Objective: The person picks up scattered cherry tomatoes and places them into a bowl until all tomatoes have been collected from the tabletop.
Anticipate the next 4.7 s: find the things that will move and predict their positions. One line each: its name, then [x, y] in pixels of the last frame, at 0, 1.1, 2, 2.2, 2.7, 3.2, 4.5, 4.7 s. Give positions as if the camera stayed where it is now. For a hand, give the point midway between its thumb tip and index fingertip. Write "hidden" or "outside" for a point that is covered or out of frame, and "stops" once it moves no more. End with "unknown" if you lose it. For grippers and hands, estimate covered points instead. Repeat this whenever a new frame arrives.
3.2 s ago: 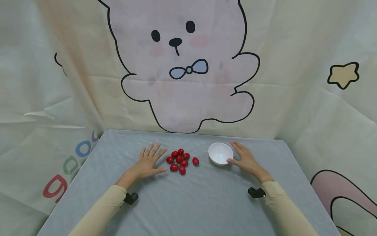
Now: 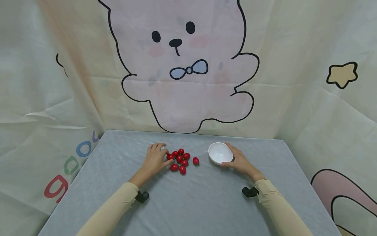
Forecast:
red cherry tomato: [170, 157] [184, 152] [199, 148] [203, 147] [214, 149] [217, 153] stops
left hand: [172, 160] [186, 154] [202, 149] [206, 149] [216, 151] [220, 154] [218, 151] [213, 147]

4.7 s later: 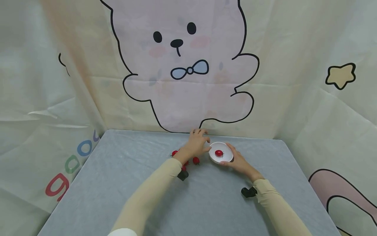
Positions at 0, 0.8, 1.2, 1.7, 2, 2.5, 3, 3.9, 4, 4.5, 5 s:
red cherry tomato: [174, 153] [174, 153] [174, 153] [174, 153] [175, 153] [175, 154] [175, 154] [179, 148] [182, 146] [187, 145] [200, 145]
left hand: [213, 146] [181, 147] [176, 152] [177, 155] [176, 156] [177, 154] [179, 156] [183, 149] [186, 148] [191, 147] [203, 147]

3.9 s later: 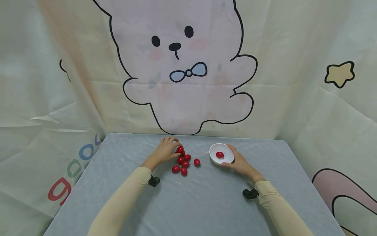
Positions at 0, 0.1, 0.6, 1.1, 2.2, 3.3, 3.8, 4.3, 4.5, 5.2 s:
red cherry tomato: [180, 149] [182, 148] [188, 147] [200, 147] [221, 155] stops
left hand: [184, 151] [186, 150] [191, 148] [204, 149] [222, 155] [207, 148] [191, 147] [185, 152] stops

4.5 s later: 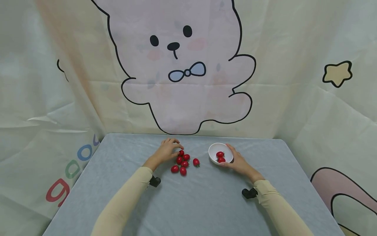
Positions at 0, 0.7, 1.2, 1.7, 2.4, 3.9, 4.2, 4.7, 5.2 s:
red cherry tomato: [181, 153] [182, 152] [183, 153] [181, 153] [181, 153] [178, 149] [180, 148] [194, 146] [204, 146]
left hand: [184, 152] [185, 152] [186, 154] [183, 152] [185, 154] [181, 151] [184, 150] [198, 147] [209, 148]

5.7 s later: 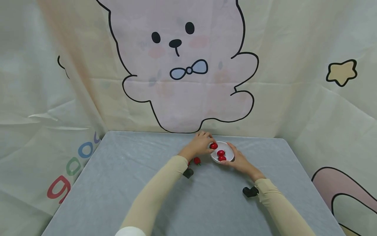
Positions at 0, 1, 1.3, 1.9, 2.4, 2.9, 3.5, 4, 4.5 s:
red cherry tomato: [214, 146] [217, 154] stops
left hand: [218, 148] [221, 151] [220, 150] [202, 148] [188, 153] [184, 159] [184, 161] stops

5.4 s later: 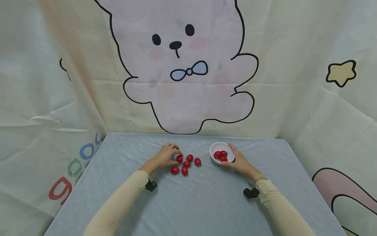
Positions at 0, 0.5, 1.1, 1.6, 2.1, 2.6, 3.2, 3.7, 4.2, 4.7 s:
red cherry tomato: [179, 159] [181, 155] [184, 153] [190, 151] [199, 149] [207, 150] [216, 151] [222, 152] stops
left hand: [183, 161] [184, 157] [188, 155] [194, 153] [203, 151] [211, 152] [220, 154] [226, 154] stops

